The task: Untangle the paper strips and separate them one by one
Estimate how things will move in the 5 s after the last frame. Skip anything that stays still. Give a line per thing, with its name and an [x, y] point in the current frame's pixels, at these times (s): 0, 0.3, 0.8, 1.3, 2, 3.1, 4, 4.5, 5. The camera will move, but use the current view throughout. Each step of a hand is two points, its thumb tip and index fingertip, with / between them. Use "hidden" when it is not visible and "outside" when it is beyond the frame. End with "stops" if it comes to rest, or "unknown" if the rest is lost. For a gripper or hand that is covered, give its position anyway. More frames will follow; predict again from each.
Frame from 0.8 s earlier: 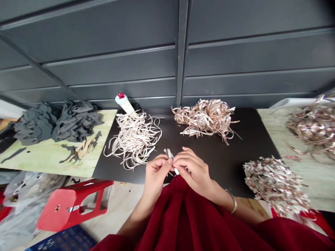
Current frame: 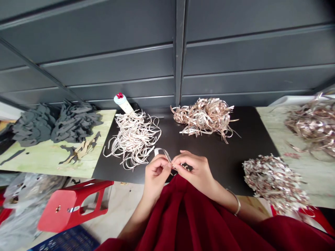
small bunch of curved paper strips: hidden hidden hidden hidden hidden [188, 136] [191, 144] [190, 142] [186, 140]
left hand: [171, 163]/[171, 171] [171, 164]/[171, 171] [170, 164]/[171, 172] [166, 163]/[167, 171] [138, 156]/[139, 159] [145, 169]/[147, 171] [164, 166]/[167, 169] [162, 168]/[165, 172] [168, 166]/[171, 166]
right hand: [176, 164]/[175, 171] [175, 164]/[174, 171] [175, 163]/[175, 168] [180, 151]/[178, 153] [194, 170]/[187, 168] [193, 141]/[191, 139] [195, 155]/[194, 157] [196, 151]/[193, 152] [189, 144]/[189, 147]

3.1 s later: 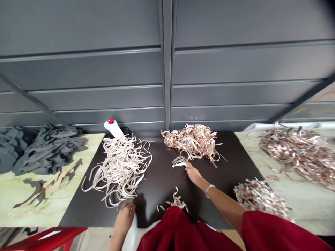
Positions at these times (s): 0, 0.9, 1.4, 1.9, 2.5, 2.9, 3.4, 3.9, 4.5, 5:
small bunch of curved paper strips: [180, 162] [184, 171] [183, 169] [178, 168] [176, 170] [179, 176] [180, 174] [181, 175] [181, 168] [179, 173]
left hand: [133, 206]/[136, 209] [157, 201]/[159, 205] [154, 204]/[157, 208] [160, 201]/[163, 201] [173, 188]/[174, 184] [175, 187]/[173, 193] [172, 174]/[173, 177] [177, 184]/[177, 177] [179, 173]/[183, 174] [180, 181]/[181, 176]
right hand: [185, 168]/[183, 165] [189, 184]/[188, 187] [189, 179]/[186, 181] [182, 173]/[182, 176] [179, 179]/[181, 183] [184, 179]/[182, 180] [190, 175]/[190, 178] [203, 174]/[201, 177] [204, 169]/[199, 174] [205, 173]/[200, 174]

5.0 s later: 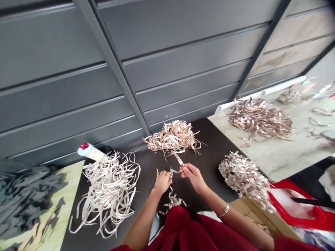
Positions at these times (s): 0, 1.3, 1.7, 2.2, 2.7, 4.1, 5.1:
small bunch of curved paper strips: [169, 174] [149, 197] stops
white and rose-gold paper strip: [178, 160] [134, 201] [144, 219] [153, 214] [121, 223] [145, 196] [148, 188]
left hand: [171, 181]/[171, 176] [155, 203]/[160, 208] [158, 213]/[160, 219] [161, 216]/[162, 222] [145, 206]/[145, 219] [151, 219]/[161, 233] [155, 216]/[162, 223]
right hand: [183, 167]/[180, 170] [166, 207]/[159, 212] [160, 211]/[160, 213] [162, 211]/[165, 219] [162, 205]/[166, 207] [160, 216]/[163, 220] [155, 213]/[158, 209]

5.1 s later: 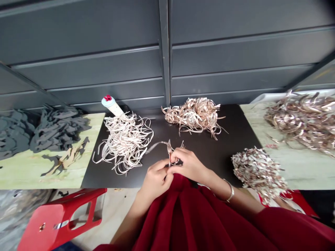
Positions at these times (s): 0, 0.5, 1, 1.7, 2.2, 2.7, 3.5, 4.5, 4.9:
white and rose-gold paper strip: [166, 146] [166, 154] [165, 162] [170, 168] [167, 160] [169, 158] [174, 167] [163, 159] [168, 163]
left hand: [170, 169]/[174, 176] [176, 175]/[178, 164] [177, 173]/[175, 162] [173, 175]/[173, 165] [174, 168]/[170, 163] [172, 163]/[172, 170] [173, 171]/[170, 180] [166, 163]/[166, 155] [167, 166]/[173, 158]
right hand: [169, 167]/[173, 165] [173, 163]/[174, 168] [178, 161]/[169, 160] [182, 164]/[171, 159] [188, 158]/[182, 156] [192, 157]/[189, 156] [183, 161]/[184, 156] [183, 158]/[179, 157] [170, 159]/[173, 163]

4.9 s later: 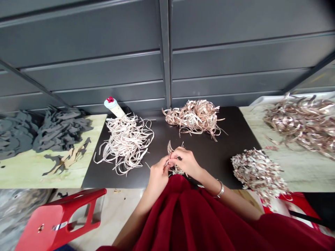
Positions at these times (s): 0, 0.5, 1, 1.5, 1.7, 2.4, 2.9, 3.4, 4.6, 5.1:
white and rose-gold paper strip: [169, 162] [171, 161] [169, 163] [166, 164] [150, 161] [148, 160] [153, 158] [155, 150] hidden hidden
left hand: [167, 165]/[173, 157] [170, 164]/[173, 164] [166, 165]/[170, 166] [165, 164]/[169, 165] [167, 170]/[172, 171] [165, 170]/[167, 174] [169, 172]/[168, 178] [170, 173]/[174, 177] [155, 159]/[156, 163] [145, 158]/[146, 161]
right hand: [170, 158]/[173, 162] [174, 160]/[173, 159] [178, 163]/[171, 156] [179, 164]/[174, 159] [180, 165]/[178, 157] [184, 150]/[176, 153] [172, 175]/[174, 175] [175, 174]/[175, 174] [172, 148]/[173, 151] [179, 173]/[176, 170]

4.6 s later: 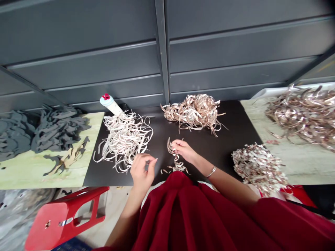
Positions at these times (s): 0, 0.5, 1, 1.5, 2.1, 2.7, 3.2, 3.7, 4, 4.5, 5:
shiny rose-gold paper strip: hidden hidden hidden [173, 143] [160, 152] [157, 164] [168, 189] [168, 192] [168, 192] [168, 193] [171, 194]
left hand: [154, 159]/[155, 163] [144, 157]/[144, 159] [141, 159]/[143, 160] [161, 157]/[162, 158] [155, 149]/[156, 152] [170, 160]/[171, 167] [171, 164]/[176, 165] [171, 166]/[177, 168] [171, 167]/[177, 167] [171, 168]/[176, 169] [172, 169]/[178, 172]
right hand: [171, 145]/[172, 149] [180, 169]/[176, 167] [182, 155]/[179, 152] [176, 148]/[175, 150] [173, 158]/[172, 158] [176, 160]/[172, 160] [175, 161]/[171, 164] [177, 161]/[175, 168] [176, 162]/[174, 168] [174, 163]/[173, 169] [176, 164]/[179, 171]

